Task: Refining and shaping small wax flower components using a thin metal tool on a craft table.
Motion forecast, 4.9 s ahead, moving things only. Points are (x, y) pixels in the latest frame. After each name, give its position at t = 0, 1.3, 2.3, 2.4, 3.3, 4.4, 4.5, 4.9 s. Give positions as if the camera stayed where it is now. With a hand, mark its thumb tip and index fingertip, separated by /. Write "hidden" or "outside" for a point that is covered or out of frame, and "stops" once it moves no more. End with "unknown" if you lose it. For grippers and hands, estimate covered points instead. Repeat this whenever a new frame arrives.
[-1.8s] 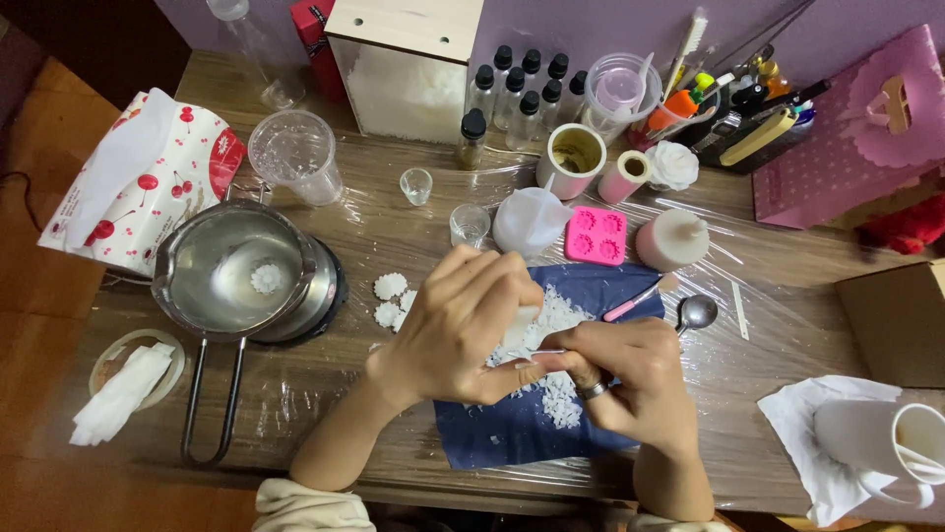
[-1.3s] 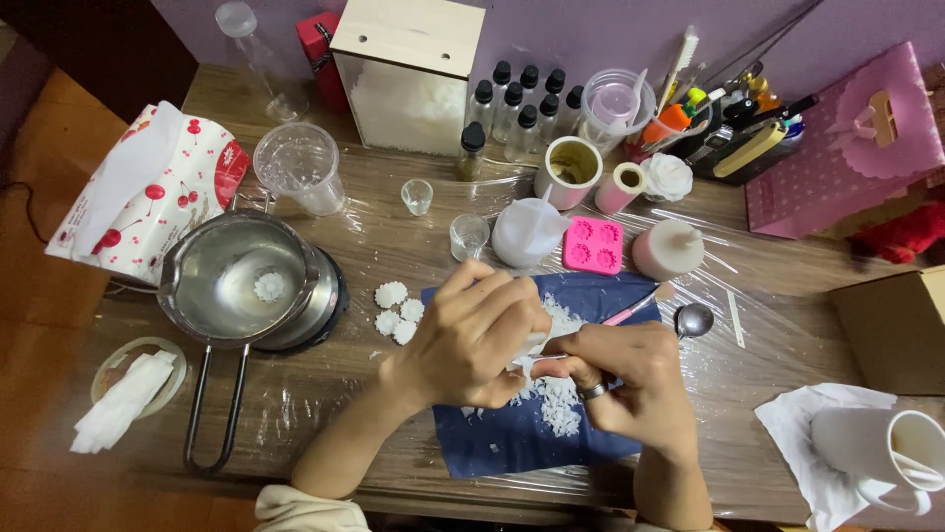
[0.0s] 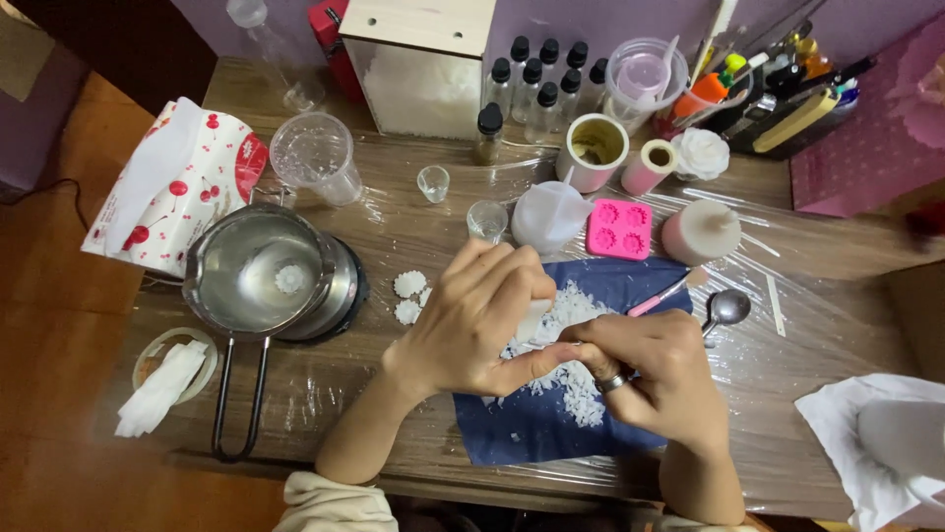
white wax chunk: (534, 315) (539, 338) (526, 322) (526, 321) (537, 338) (531, 350) (530, 346) (529, 342)
left hand: (582, 355)/(544, 304) (571, 358)/(543, 317) (592, 374)/(533, 315) (592, 375)/(536, 309) (581, 382)/(541, 320) (582, 356)/(540, 326) (567, 349)/(541, 326) (571, 333)/(544, 324)
right hand: (580, 348)/(568, 355) (591, 340)/(573, 351) (600, 357)/(573, 359) (592, 356)/(571, 360) (595, 358)/(577, 372) (595, 341)/(563, 343) (590, 334)/(561, 339) (600, 330)/(570, 321)

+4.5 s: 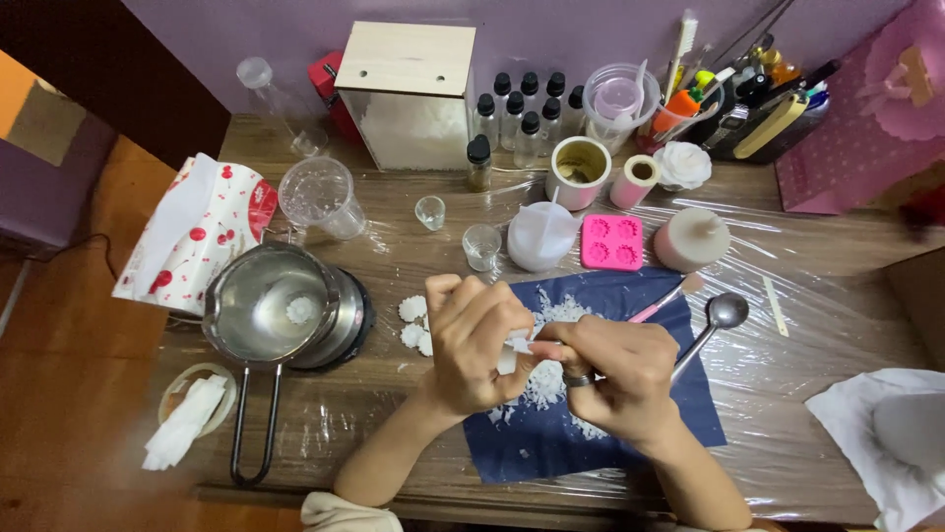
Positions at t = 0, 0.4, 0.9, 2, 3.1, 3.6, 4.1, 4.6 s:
white wax chunk: (509, 353) (509, 349) (509, 333) (503, 340) (512, 341) (514, 354) (521, 355) (516, 349)
thin metal sculpting tool: (549, 343) (557, 335) (550, 357) (550, 321) (543, 365) (533, 378) (541, 366) (548, 350)
left hand: (540, 352)/(522, 335) (543, 338)/(525, 332) (545, 378)/(519, 320) (548, 324)/(517, 330) (562, 401)/(522, 332) (559, 394)/(524, 338) (560, 383)/(532, 344) (562, 367)/(528, 343)
right hand: (567, 339)/(542, 346) (576, 334)/(551, 329) (560, 362)/(556, 367) (561, 322)/(553, 331) (570, 369)/(564, 370) (559, 381)/(556, 383) (573, 366)/(567, 384) (559, 352)/(552, 365)

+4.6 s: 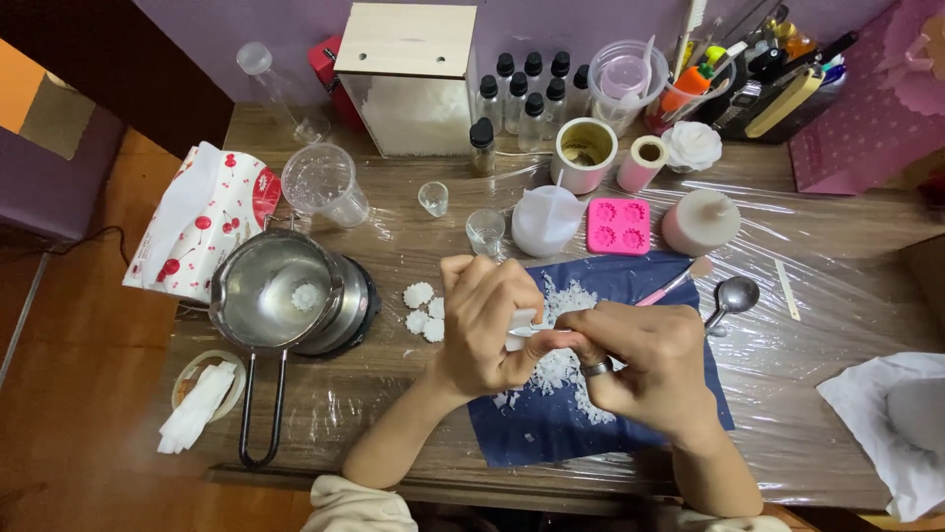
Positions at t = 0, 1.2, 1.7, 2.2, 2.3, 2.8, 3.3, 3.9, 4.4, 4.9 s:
white wax chunk: (520, 328) (517, 327) (514, 337) (452, 324) (405, 336) hidden hidden hidden hidden hidden
thin metal sculpting tool: (552, 330) (560, 343) (567, 322) (573, 301) (572, 299) (705, 232) (741, 207) (657, 219) (564, 297) (545, 323)
left hand: (566, 346)/(532, 323) (560, 354)/(534, 298) (561, 339)/(534, 327) (499, 329)/(488, 342) (450, 373)/(457, 378) (383, 410)/(408, 420) (424, 264)/(430, 281) (449, 327)/(456, 365) (487, 235)/(499, 277) (516, 253)/(532, 266)
right hand: (563, 332)/(557, 345) (577, 338)/(571, 364) (558, 332)/(556, 345) (575, 306)/(570, 302) (563, 303)/(576, 309) (650, 226)/(715, 273) (689, 194)/(780, 251) (656, 221)/(673, 241) (555, 296)/(576, 303) (544, 320)/(564, 324)

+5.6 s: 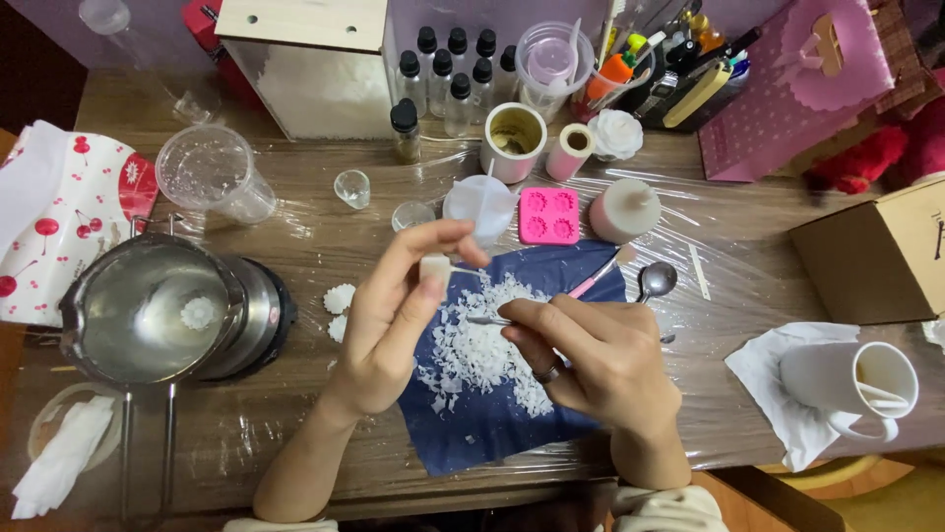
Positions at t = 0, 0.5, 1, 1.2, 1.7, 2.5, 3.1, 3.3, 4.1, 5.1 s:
white wax chunk: (434, 272) (433, 281) (470, 312) (477, 319) (471, 339) (466, 356) (473, 370) (469, 371) (467, 360) (471, 317)
thin metal sculpting tool: (495, 321) (521, 318) (543, 319) (524, 340) (509, 355) (508, 372) (514, 361) (517, 354) (506, 370) hidden
left hand: (434, 276)/(473, 223) (449, 285)/(485, 251) (494, 330)/(508, 266) (512, 391)/(516, 279) (526, 400)/(498, 322) (526, 400)/(495, 336) (535, 385)/(487, 350) (534, 380)/(483, 353) (524, 394)/(491, 329) (521, 352)/(491, 304)
right hand: (515, 322)/(501, 325) (545, 330)/(526, 306) (556, 324)/(539, 298) (546, 344)/(525, 315) (535, 363)/(525, 355) (536, 378)/(513, 358) (537, 356)/(517, 354) (551, 346)/(519, 341) (522, 374)/(507, 363) (547, 332)/(513, 333)

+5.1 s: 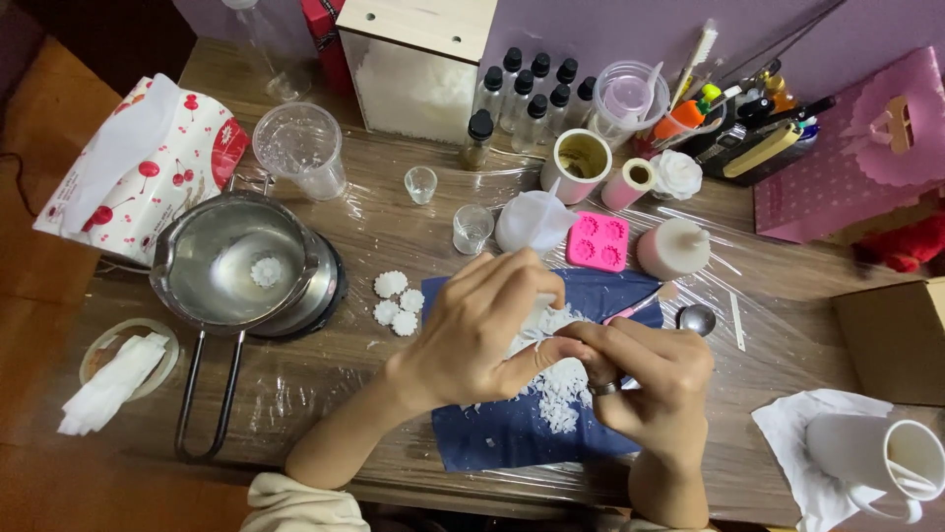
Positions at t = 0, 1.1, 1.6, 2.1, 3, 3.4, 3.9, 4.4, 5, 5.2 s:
white wax chunk: (537, 312) (541, 319) (537, 328) (533, 364) (521, 355) (538, 354) (524, 356) (526, 371) (527, 337) (536, 350)
thin metal sculpting tool: hidden (583, 340) (568, 355) (575, 357) (563, 372) (564, 370) (570, 349) (563, 367) stops
left hand: (584, 351)/(556, 304) (541, 315)/(565, 303) (595, 379)/(541, 321) (565, 377)/(539, 339) (545, 406)/(531, 324) (568, 400)/(539, 332) (564, 367)/(537, 334) (551, 389)/(536, 343) (563, 389)/(536, 323) (555, 387)/(540, 330)
right hand: (600, 341)/(566, 337) (602, 342)/(582, 336) (599, 357)/(565, 355) (571, 358)/(569, 357) (591, 367)/(554, 368) (573, 370)/(556, 372) (575, 342)/(560, 342) (567, 368)/(558, 372) (589, 363)/(554, 360) (577, 364)/(556, 363)

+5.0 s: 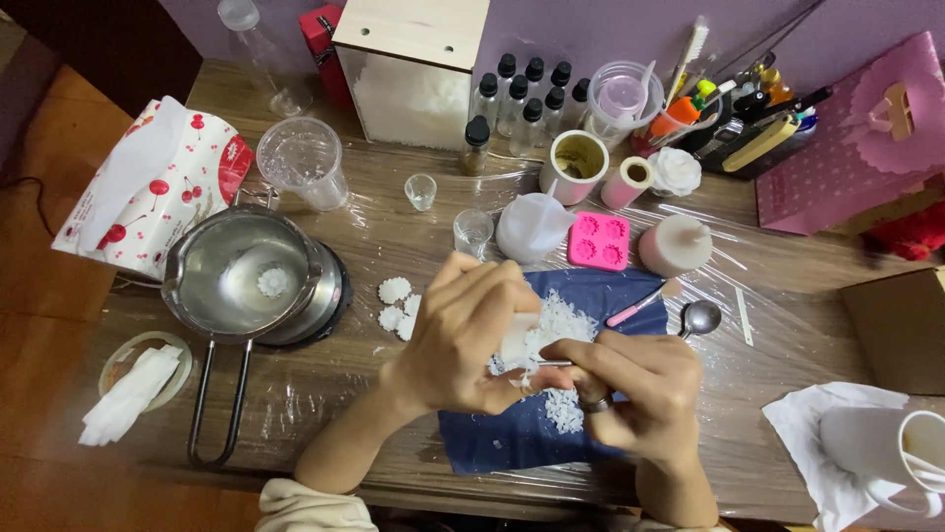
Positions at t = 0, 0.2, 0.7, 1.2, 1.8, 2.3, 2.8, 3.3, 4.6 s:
white wax chunk: (518, 337) (526, 349) (507, 378) (492, 345) (505, 317) (527, 378) (510, 390) (512, 391) (510, 348)
thin metal sculpting tool: (555, 364) (556, 362) (563, 356) (583, 336) (591, 353) (561, 389) (529, 404) (531, 394) (563, 374)
left hand: (553, 387)/(529, 323) (542, 385)/(531, 329) (575, 374)/(514, 361) (558, 323)/(539, 325) (566, 321)/(527, 317) (593, 430)/(550, 367) (577, 450)/(526, 373) (580, 424)/(528, 377) (574, 406)/(530, 332)
right hand: (582, 360)/(548, 359) (570, 362)/(551, 362) (555, 355)/(562, 335) (608, 330)/(593, 314) (621, 368)/(604, 335) (585, 408)/(562, 377) (554, 422)/(540, 389) (564, 411)/(542, 371) (581, 373)/(551, 353)

